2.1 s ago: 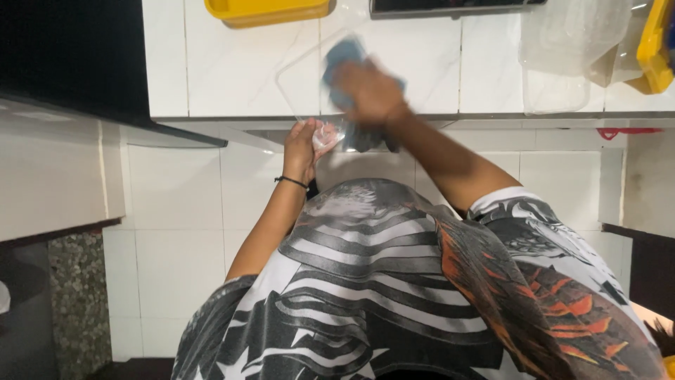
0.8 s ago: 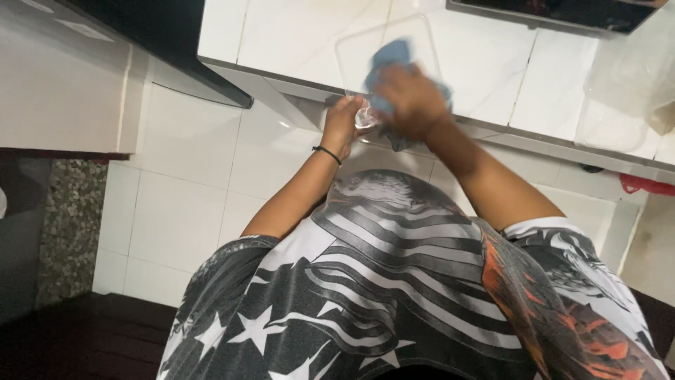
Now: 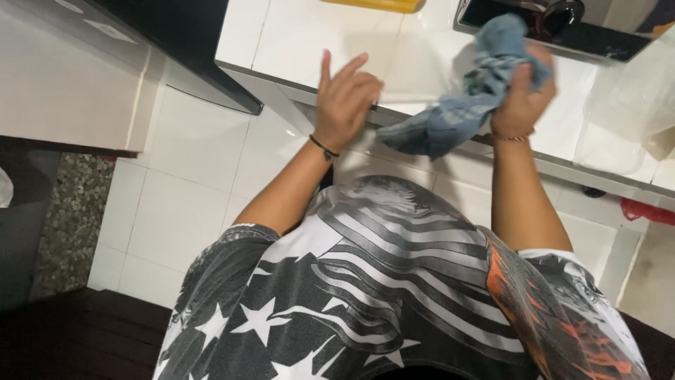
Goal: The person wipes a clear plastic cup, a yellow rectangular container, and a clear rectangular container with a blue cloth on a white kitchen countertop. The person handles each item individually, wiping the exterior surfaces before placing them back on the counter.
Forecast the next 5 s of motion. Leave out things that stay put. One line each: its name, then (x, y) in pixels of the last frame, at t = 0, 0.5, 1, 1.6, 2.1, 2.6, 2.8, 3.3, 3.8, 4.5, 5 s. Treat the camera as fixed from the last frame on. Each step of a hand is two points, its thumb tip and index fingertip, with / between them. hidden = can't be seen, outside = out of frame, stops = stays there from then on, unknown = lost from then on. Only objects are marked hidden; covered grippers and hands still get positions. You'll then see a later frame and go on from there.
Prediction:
blue cloth: (475, 95) (397, 96) (401, 102) (483, 111) (468, 89) (412, 97) (391, 106) (441, 116) (491, 114) (503, 111) (514, 117)
clear plastic lid: (413, 79) (405, 77) (405, 90) (391, 46) (399, 70) (401, 83) (393, 99) (307, 81) (293, 23) outside outside
left hand: (374, 90)/(378, 89) (346, 67)/(350, 66) (349, 82)/(355, 78) (364, 88)/(374, 80) (354, 105)/(347, 100) (362, 117)/(361, 115) (363, 119)/(366, 121) (273, 108)/(270, 98) (229, 8)/outside outside outside
right hand: (516, 67)/(512, 54) (385, 106)/(381, 81) (379, 107)/(375, 80) (515, 79)/(516, 70) (479, 59)/(481, 43) (385, 89)/(384, 63) (382, 121)/(367, 97) (447, 90)/(441, 70) (517, 80)/(519, 66) (526, 75)/(529, 58) (531, 84)/(538, 62)

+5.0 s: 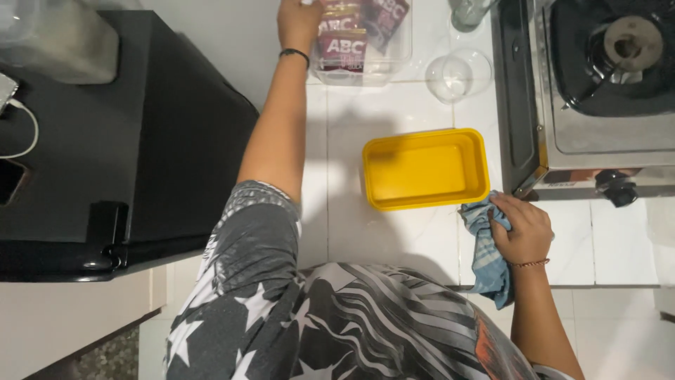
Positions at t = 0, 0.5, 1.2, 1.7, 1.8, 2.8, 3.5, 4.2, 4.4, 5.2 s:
blue cloth: (487, 249) (484, 248) (505, 252) (539, 265) (545, 270) (530, 276) (585, 347) stops
clear plastic lid: (361, 30) (355, 31) (366, 40) (377, 49) (377, 49) (377, 49) hidden hidden hidden hidden
left hand: (319, 1)/(311, 3) (300, 6)/(296, 11) (380, 202)/(391, 189) (376, 193)/(391, 181) (378, 198)/(392, 180) (477, 272)/(476, 238) (515, 270)/(523, 244) (651, 278)/(661, 215) (665, 283)/outside (644, 316)/outside
right hand: (494, 214)/(494, 199) (490, 212)/(491, 197) (477, 214)/(483, 199) (478, 220)/(479, 205) (480, 222)/(483, 205) (526, 319)/(527, 310) outside outside outside outside

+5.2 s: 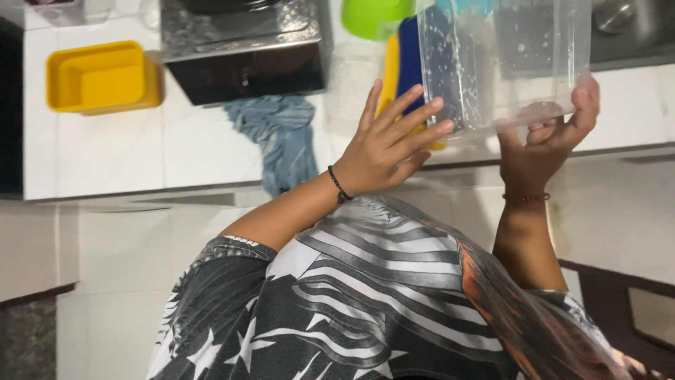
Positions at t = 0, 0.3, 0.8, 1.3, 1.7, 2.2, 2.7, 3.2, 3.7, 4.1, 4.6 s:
blue cloth: (280, 135) (280, 135) (257, 137) (221, 150) (191, 154) (216, 149) (232, 148) (228, 150) (217, 155) (226, 149) (231, 130)
clear rectangular container: (504, 61) (310, 152) (202, 152) (167, 144) (162, 144) (179, 144) (196, 136) (175, 149) (179, 146) (185, 147) (194, 158)
left hand: (426, 153)/(448, 127) (328, 187)/(247, 117) (185, 168)/(198, 159) (175, 152)/(176, 140) (201, 155)/(185, 143) (206, 157)/(188, 140) (227, 169)/(185, 144) (211, 158)/(155, 115) (245, 166)/(204, 136) (227, 170)/(199, 148) (212, 173)/(173, 152)
right hand: (497, 119)/(571, 97) (415, 161)/(433, 122) (302, 181)/(304, 145) (315, 132)/(320, 126) (222, 190)/(212, 171) (233, 173)/(228, 157) (246, 175)/(241, 155) (245, 176)/(243, 159) (247, 176)/(243, 157) (244, 180)/(241, 160) (318, 79)/(326, 88)

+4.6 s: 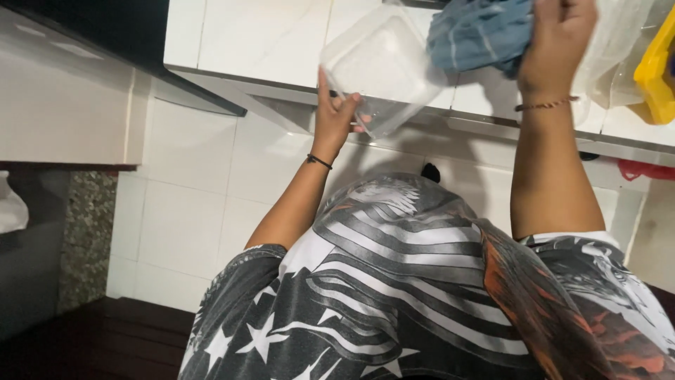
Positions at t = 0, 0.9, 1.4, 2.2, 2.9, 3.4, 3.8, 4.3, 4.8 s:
blue cloth: (480, 34) (417, 70) (418, 67) (421, 68) (423, 55) (423, 56) (450, 43) (428, 61) (437, 64)
clear rectangular container: (382, 72) (381, 72) (380, 71) (392, 76) (396, 68) (396, 66) (390, 68) (399, 72) (399, 76)
left hand: (357, 96)/(314, 67) (353, 93)/(331, 73) (352, 94)/(332, 70) (346, 66)/(343, 51) (343, 72)/(348, 56) (345, 77)/(345, 56) (341, 82)/(333, 55) (354, 55)/(358, 24) (355, 53)/(356, 46)
right hand: outside/(538, 3) (369, 117)/(357, 89) (369, 93)/(364, 61) (372, 102)/(361, 72) (370, 98)/(365, 45) (378, 97)/(358, 74) (493, 6)/(493, 13) (388, 66)/(389, 30) (396, 64)/(392, 53)

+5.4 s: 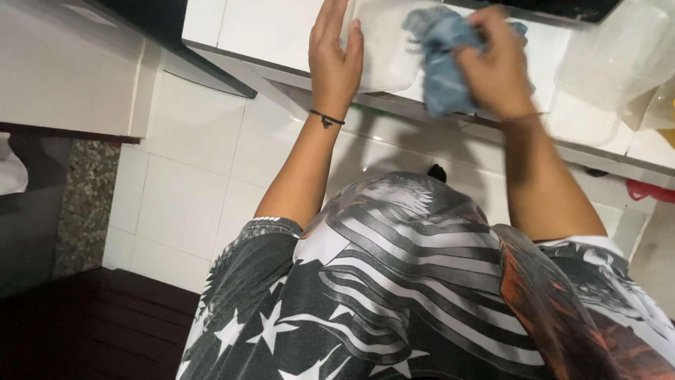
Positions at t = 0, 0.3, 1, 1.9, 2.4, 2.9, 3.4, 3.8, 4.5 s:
blue cloth: (451, 58) (450, 58) (465, 58) (472, 56) (476, 58) (468, 62) (461, 54) (455, 53) (434, 53)
clear rectangular container: (385, 44) (397, 49) (385, 52) (386, 51) (396, 55) (382, 55) (391, 53) (392, 56) (388, 50)
left hand: (354, 25)/outside (355, 30)/outside (378, 50)/outside (379, 54)/outside (402, 46)/outside (375, 35)/outside (373, 57)/(356, 5) (374, 61)/(351, 5) (354, 50)/(331, 1)
right hand: (461, 48)/(466, 32) (383, 109)/(373, 75) (410, 84)/(399, 66) (417, 86)/(400, 73) (418, 81)/(407, 49) (413, 97)/(399, 87) (391, 73)/(395, 30) (397, 64)/(403, 19) (396, 93)/(380, 88)

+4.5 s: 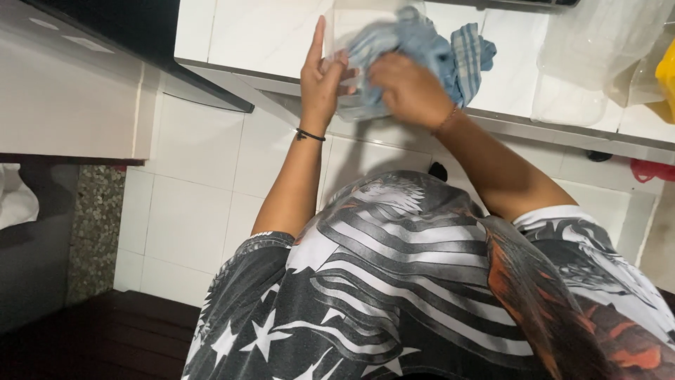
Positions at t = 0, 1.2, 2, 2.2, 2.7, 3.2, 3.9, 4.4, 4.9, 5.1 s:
blue cloth: (422, 58) (473, 48) (450, 59) (459, 55) (458, 81) (468, 83) (439, 60) (427, 82) (433, 86) (437, 67)
clear rectangular container: (378, 58) (376, 57) (434, 63) (435, 70) (412, 82) (428, 88) (406, 61) (403, 71) (396, 72) (400, 77)
left hand: (345, 60)/(319, 15) (374, 87)/(367, 92) (393, 64)/(400, 79) (395, 66)/(402, 81) (370, 91)/(381, 103) (409, 99)/(398, 95) (369, 78)/(365, 103) (367, 85)/(361, 109) (354, 93)/(354, 113) (357, 93)/(356, 114)
right hand: (388, 99)/(371, 95) (521, 26)/(539, 2) (412, 89)/(411, 60) (430, 72)/(429, 42) (460, 48)/(448, 15) (439, 77)/(430, 53) (405, 98)/(396, 68) (401, 100)/(388, 74) (420, 62)/(413, 34) (399, 114)/(382, 83)

